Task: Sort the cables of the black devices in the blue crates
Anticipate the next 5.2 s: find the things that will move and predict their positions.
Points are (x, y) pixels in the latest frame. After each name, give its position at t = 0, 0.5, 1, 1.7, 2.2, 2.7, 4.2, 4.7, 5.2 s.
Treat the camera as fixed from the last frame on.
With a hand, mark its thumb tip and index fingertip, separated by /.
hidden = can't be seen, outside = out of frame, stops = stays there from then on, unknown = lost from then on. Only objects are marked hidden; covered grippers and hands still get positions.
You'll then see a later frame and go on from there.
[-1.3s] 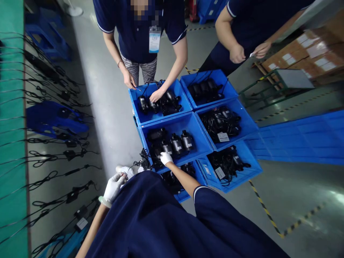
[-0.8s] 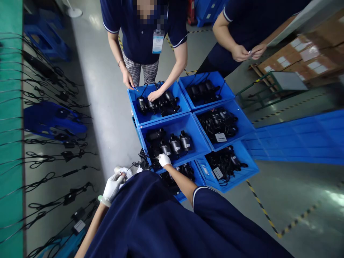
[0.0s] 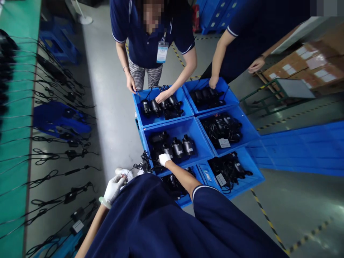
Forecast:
strip of blue and silver stickers: (127, 175) (129, 173) (126, 173) (134, 172) (137, 173) (138, 172) (134, 174) (134, 171) (134, 169)
left hand: (128, 175)/(127, 176) (128, 174)/(127, 176) (126, 174)/(125, 176) (137, 172)/(136, 177) (138, 175)/(137, 177) (138, 173)/(137, 175) (133, 170)/(133, 176) (132, 169)/(132, 174) (134, 166)/(133, 173)
right hand: (160, 159)/(161, 158) (162, 159)/(163, 158) (170, 145)/(167, 149) (137, 174)/(138, 173) unknown

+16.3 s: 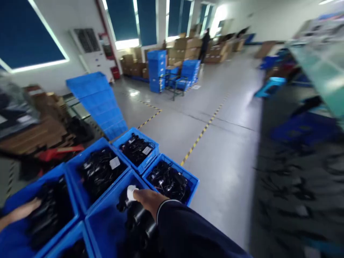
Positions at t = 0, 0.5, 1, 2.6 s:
strip of blue and silver stickers: hidden hidden outside (128, 254)

